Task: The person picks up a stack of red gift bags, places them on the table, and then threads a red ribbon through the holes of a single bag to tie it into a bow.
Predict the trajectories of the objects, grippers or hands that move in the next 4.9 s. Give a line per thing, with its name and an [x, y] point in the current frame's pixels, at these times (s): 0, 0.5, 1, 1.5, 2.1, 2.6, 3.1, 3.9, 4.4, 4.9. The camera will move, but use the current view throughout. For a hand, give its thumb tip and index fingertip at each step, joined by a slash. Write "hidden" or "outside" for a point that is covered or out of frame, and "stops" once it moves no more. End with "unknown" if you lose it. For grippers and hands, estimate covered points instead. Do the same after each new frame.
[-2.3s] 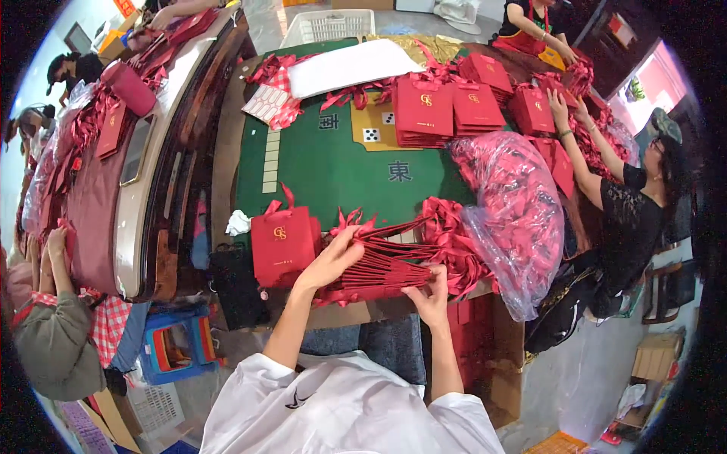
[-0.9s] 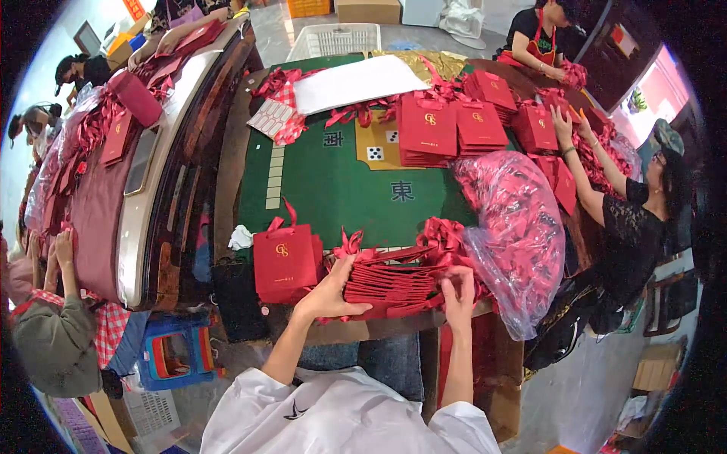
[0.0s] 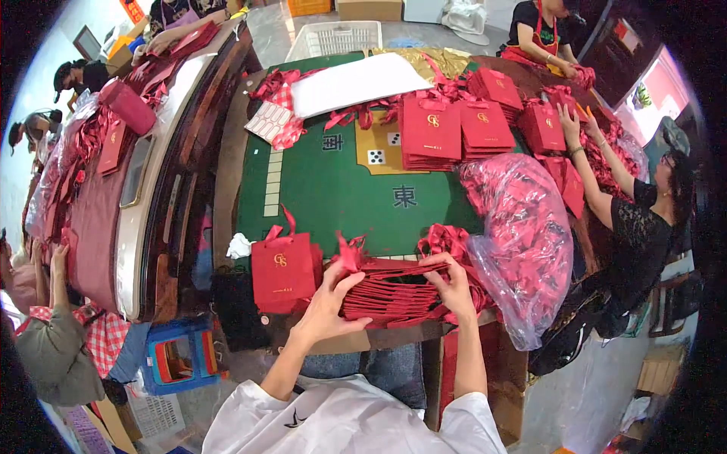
right hand: [426, 273]/[425, 264] [422, 254]/[425, 247] [411, 284]/[413, 270] [414, 297]/[404, 277] [436, 296]/[397, 273] [424, 290]/[394, 273] [420, 268]/[407, 266] [430, 273]/[413, 276] [432, 285]/[409, 282] [391, 320]/[415, 278]

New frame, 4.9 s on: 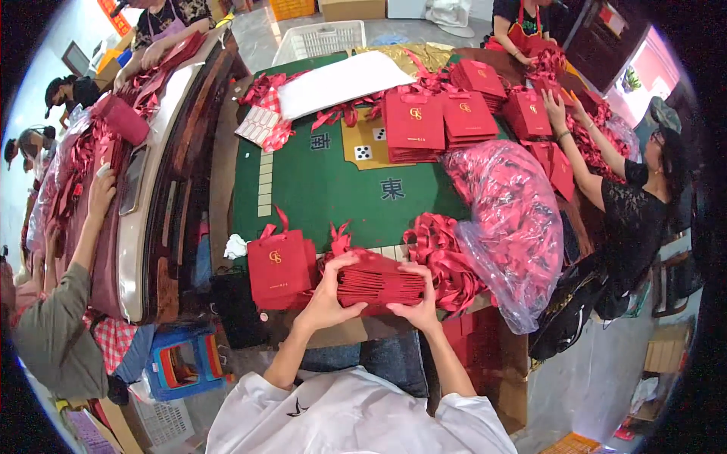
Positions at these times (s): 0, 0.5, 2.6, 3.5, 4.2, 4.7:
left hand: [365, 305]/[353, 261] [369, 312]/[349, 252] [368, 310]/[355, 267] [369, 311]/[355, 267] [372, 304]/[359, 270] [374, 281]/[360, 255]
right hand: [385, 310]/[406, 268] [381, 314]/[406, 269] [402, 314]/[422, 295] [386, 306]/[411, 259] [390, 314]/[419, 258] [392, 285]/[409, 261]

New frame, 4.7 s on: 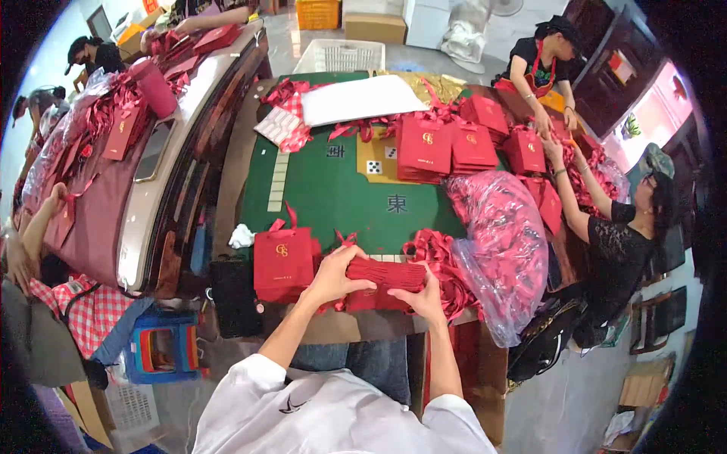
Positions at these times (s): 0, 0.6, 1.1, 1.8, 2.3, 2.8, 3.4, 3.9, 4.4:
stack of red gift bags: [384, 281] [391, 234] [380, 271] [379, 306] [376, 296] [375, 260] [362, 196] [363, 162] [370, 156]
left hand: [374, 286]/[363, 260] [361, 260]/[361, 252] [366, 277]/[367, 270] [369, 308]/[364, 275] [366, 280]/[365, 272] [362, 240]/[359, 233] [351, 201]/[344, 191] [357, 165]/[353, 156] [364, 155]/[362, 154]
right hand: [389, 291]/[406, 271] [394, 273]/[403, 258] [371, 322]/[378, 298] [396, 292]/[392, 279] [390, 280]/[406, 262] [393, 269]/[401, 258] [404, 235]/[403, 227] [457, 304]/[451, 314] [468, 340]/[468, 347]

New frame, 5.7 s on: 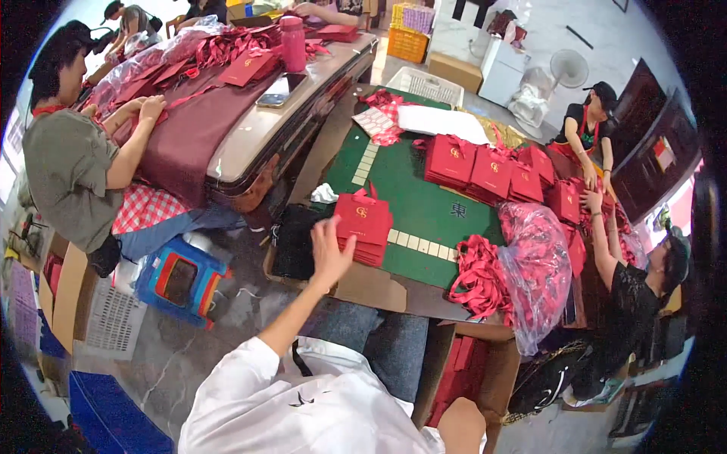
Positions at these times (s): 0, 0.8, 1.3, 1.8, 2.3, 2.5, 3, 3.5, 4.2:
red gift bag with gold logo: [361, 219] [367, 211] [411, 280] [413, 288] [407, 294] [408, 293] [413, 295] [406, 295] [405, 297]
red ribbon: hidden hidden hidden hidden hidden hidden [441, 286] [438, 292] [423, 297]
left hand: [353, 237]/[337, 216] [355, 217]/[341, 203] [425, 311]/[433, 306] [412, 300]/[417, 280] [405, 311]/[411, 291] [409, 305]/[414, 288] [419, 293]/[424, 283] [423, 303]/[428, 297] [409, 294]/[413, 289]
right hand: [452, 405]/[451, 407] [450, 412]/[449, 415] [452, 410]/[449, 413] [440, 329]/[441, 328] [473, 318]/[478, 310] [469, 314]/[474, 308] [431, 313]/[432, 306] [441, 306]/[444, 303] [434, 301]/[438, 305]

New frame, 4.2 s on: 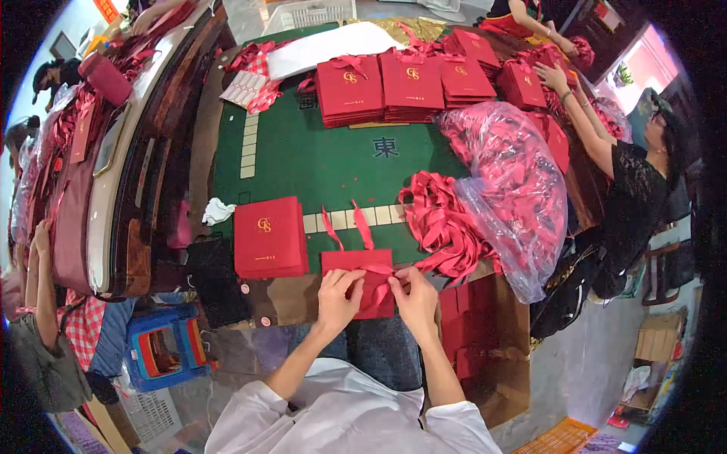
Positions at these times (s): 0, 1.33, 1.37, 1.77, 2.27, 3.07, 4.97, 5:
red gift bag with gold logo: [359, 284] [371, 289] [371, 289] [377, 292] [376, 293] [376, 295] [383, 294] [383, 294]
red ribbon: [379, 278] [382, 275] [382, 276] [387, 285] [391, 297] [399, 294] [399, 279] [399, 279]
left hand: [361, 282]/[362, 275] [379, 269]/[382, 256] [379, 269]/[382, 257] [381, 270]/[387, 259] [388, 278]/[394, 273] [388, 275]/[386, 268] [366, 291]/[367, 283] [364, 288]/[364, 278]
right hand: [394, 278]/[402, 278] [392, 267]/[397, 265] [392, 268]/[398, 266] [395, 266]/[399, 267] [407, 268]/[407, 267] [413, 242]/[414, 242] [381, 299]/[386, 294] [381, 297]/[386, 292]

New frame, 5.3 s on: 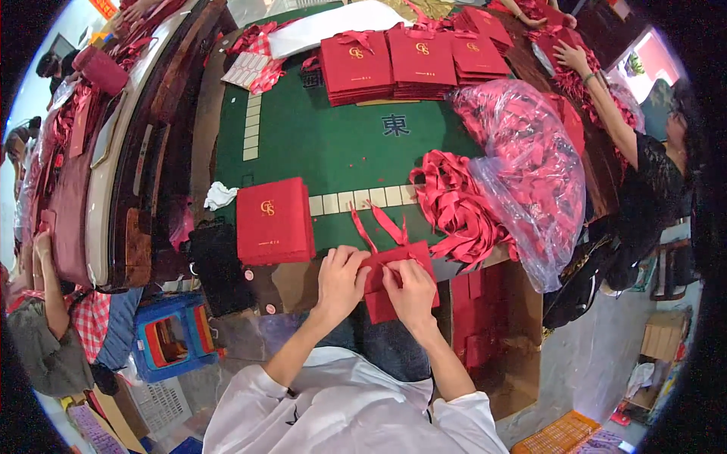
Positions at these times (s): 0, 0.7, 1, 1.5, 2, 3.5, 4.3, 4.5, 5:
red ribbon: [409, 261] [410, 264] [409, 264] [408, 265] [393, 275] [390, 292] [402, 294] stops
left hand: [365, 269]/[366, 255] [366, 260]/[366, 256] [367, 263]/[367, 260] [369, 264]/[375, 260] [370, 262]/[375, 256] [381, 272]/[381, 266] [397, 246]/[387, 233] [397, 240]/[390, 233] [398, 243]/[397, 239]
right hand: [388, 271]/[394, 269] [384, 276]/[392, 276] [387, 275]/[394, 276] [387, 275]/[395, 275] [385, 274]/[392, 275] [385, 262]/[388, 259] [401, 249]/[407, 243] [407, 245]/[412, 240] [408, 240]/[404, 235]

